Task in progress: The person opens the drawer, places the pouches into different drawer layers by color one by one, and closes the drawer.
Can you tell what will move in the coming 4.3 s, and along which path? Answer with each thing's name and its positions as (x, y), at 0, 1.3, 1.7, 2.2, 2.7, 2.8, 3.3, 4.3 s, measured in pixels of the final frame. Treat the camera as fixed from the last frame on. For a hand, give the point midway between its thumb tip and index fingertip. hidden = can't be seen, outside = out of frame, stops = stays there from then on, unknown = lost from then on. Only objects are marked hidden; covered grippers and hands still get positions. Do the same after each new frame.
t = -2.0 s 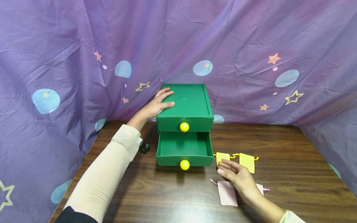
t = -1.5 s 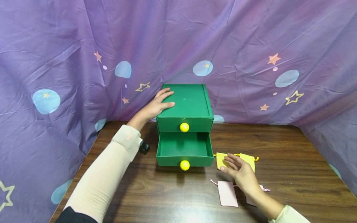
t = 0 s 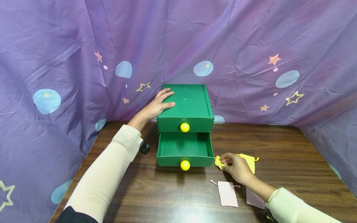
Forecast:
yellow drawstring pouch: (220, 163) (220, 161) (219, 158) (218, 154) (216, 150) (215, 149) (212, 145) (194, 144)
right hand: (226, 163) (226, 161) (225, 159) (225, 155) (222, 151) (221, 150) (219, 147) (200, 146)

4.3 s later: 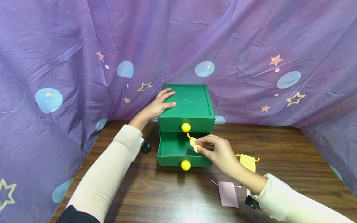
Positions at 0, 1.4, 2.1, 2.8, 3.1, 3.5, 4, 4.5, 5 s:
yellow drawstring pouch: (195, 144) (167, 149) (168, 150) (168, 150) (169, 150) stops
right hand: (201, 146) (174, 147) (173, 148) (173, 147) (172, 145) (175, 145) (182, 147) (190, 146) (197, 148)

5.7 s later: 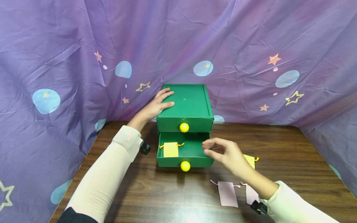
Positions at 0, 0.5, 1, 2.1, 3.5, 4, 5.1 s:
right hand: (208, 147) (218, 146) (228, 148) (249, 152) (252, 161) (251, 164) (250, 160)

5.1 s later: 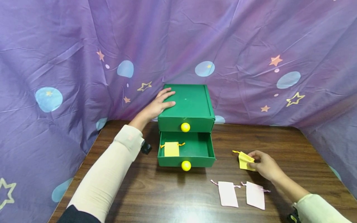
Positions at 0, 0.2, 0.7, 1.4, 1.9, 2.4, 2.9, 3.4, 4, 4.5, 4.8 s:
yellow drawstring pouch: (246, 161) (246, 160) (243, 160) (235, 158) (230, 155) (225, 152) (218, 150) (214, 146) (206, 145) (200, 146) (197, 146)
right hand: (251, 160) (250, 160) (247, 159) (239, 156) (236, 154) (231, 150) (224, 146) (219, 141) (212, 139) (206, 140) (203, 140)

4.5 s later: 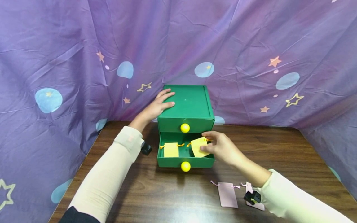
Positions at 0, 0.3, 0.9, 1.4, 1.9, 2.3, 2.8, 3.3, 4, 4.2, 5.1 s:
yellow drawstring pouch: (200, 147) (197, 147) (195, 149) stops
right hand: (205, 141) (203, 140) (201, 141) (200, 141) (201, 142) (201, 144) (201, 146) (202, 151) (201, 157) (200, 158) (199, 168)

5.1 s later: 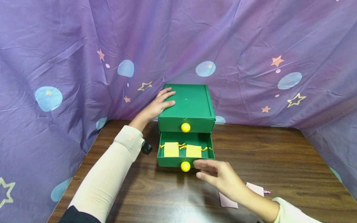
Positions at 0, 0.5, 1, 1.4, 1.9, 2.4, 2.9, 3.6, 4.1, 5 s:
green drawer with yellow knob: (186, 154) (186, 154) (186, 154) (186, 154) (186, 154) (185, 154) (186, 152) (185, 147) (185, 142) (185, 137)
right hand: (199, 168) (194, 171) (190, 169) (188, 167) (187, 167) (187, 166) (187, 164) (187, 157) (187, 151) (187, 140)

